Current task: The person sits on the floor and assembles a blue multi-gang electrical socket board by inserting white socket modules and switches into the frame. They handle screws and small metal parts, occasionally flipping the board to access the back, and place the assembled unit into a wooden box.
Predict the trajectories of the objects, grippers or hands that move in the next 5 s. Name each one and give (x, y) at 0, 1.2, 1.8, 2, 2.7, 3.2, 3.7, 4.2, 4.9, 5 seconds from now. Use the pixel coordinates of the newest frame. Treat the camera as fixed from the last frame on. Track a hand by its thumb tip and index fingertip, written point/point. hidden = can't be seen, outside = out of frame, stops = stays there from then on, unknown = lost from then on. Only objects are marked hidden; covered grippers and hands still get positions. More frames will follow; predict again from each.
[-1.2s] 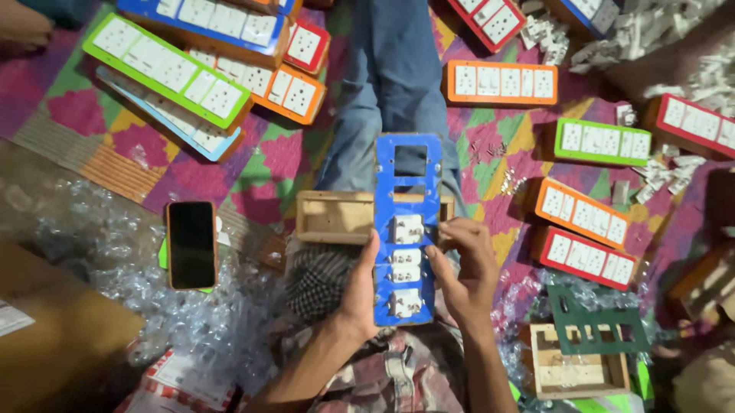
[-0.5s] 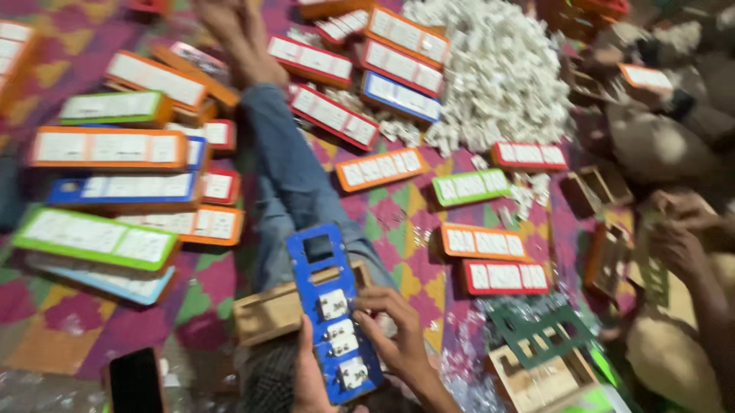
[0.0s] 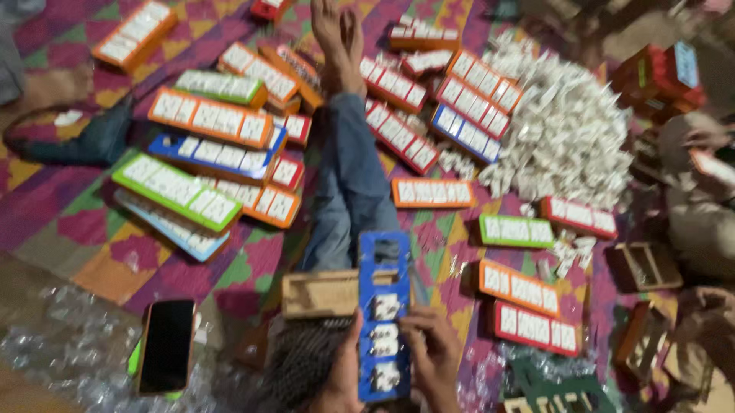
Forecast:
blue socket board with white modules and empty slots: (385, 315) (382, 316) (376, 315) (373, 316) (359, 302) (355, 303) (361, 285) stops
small metal screw: hidden hidden hidden hidden hidden hidden hidden hidden (428, 276) (404, 286)
left hand: (357, 312)/(394, 315) (348, 326)/(392, 322) (341, 326)/(386, 321) (341, 331)/(383, 326) (323, 318)/(336, 298) (363, 299)/(356, 276) (370, 280)/(362, 265) stops
right hand: (404, 326)/(404, 313) (404, 332)/(406, 321) (397, 333)/(399, 321) (396, 333)/(401, 320) (385, 334)/(393, 304) (367, 334)/(382, 294) (433, 249)/(434, 241) (423, 248)/(428, 247) (429, 278)/(429, 276) (411, 290)/(412, 287)

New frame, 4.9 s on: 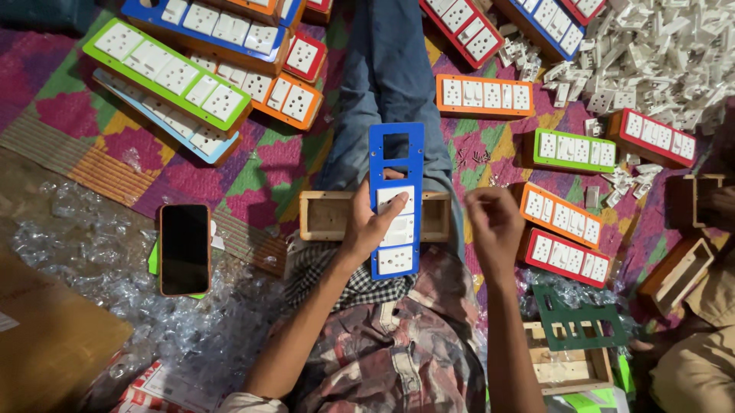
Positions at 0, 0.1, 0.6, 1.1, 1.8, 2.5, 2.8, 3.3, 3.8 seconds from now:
blue socket board with white modules and empty slots: (396, 201) (396, 201) (395, 201) (397, 202) (396, 204) (402, 230) (404, 252) (417, 293) (398, 220)
small metal screw: (469, 195) (441, 205) (417, 204) (418, 205) hidden hidden hidden hidden hidden
left hand: (404, 197)/(398, 180) (404, 196)/(399, 179) (404, 197)/(400, 181) (407, 199)/(402, 183) (401, 198)/(398, 185) (408, 271)/(409, 223) (392, 288)/(410, 238) (392, 324)/(408, 264) (372, 232)/(419, 232)
right hand: (469, 198)/(470, 195) (448, 211)/(449, 207) (419, 212)/(425, 206) (418, 210)/(426, 208) (415, 208)/(419, 199) (437, 237)/(431, 217) (440, 246)/(428, 232) (470, 237)/(454, 231) (473, 176)/(479, 172)

